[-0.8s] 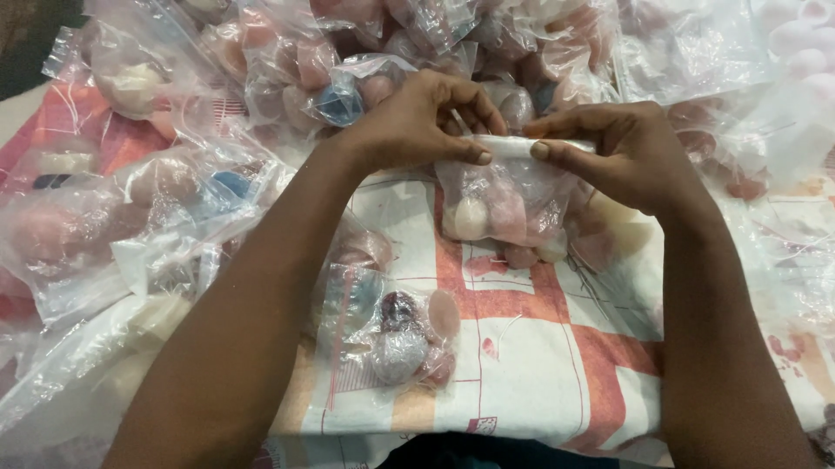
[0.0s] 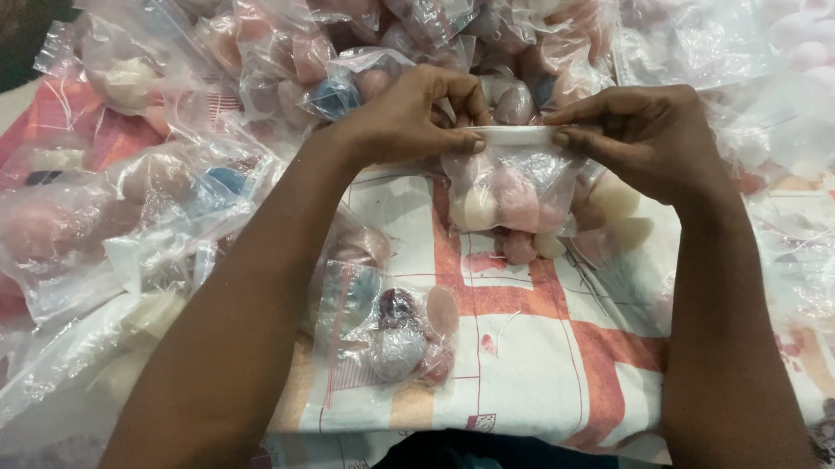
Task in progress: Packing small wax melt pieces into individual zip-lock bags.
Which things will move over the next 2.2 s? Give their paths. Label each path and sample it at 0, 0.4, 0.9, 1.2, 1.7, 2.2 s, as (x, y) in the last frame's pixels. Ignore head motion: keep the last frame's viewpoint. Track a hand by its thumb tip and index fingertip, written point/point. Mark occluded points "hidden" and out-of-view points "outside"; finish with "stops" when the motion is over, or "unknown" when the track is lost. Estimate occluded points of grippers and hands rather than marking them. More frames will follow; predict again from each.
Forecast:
small zip-lock bag of pink and cream wax melts: (511, 185) (510, 203) (452, 252) (373, 303) (322, 302) (343, 369)
left hand: (484, 151)/(480, 133) (477, 163)/(489, 136) (481, 123)/(494, 104) (481, 123)/(494, 103) (452, 89)/(479, 46) (522, 120)/(523, 96)
right hand: (567, 135)/(561, 119) (549, 175)/(553, 162) (463, 268)/(471, 253) (416, 348)/(427, 335) (330, 404)/(304, 393) (523, 167)/(516, 164)

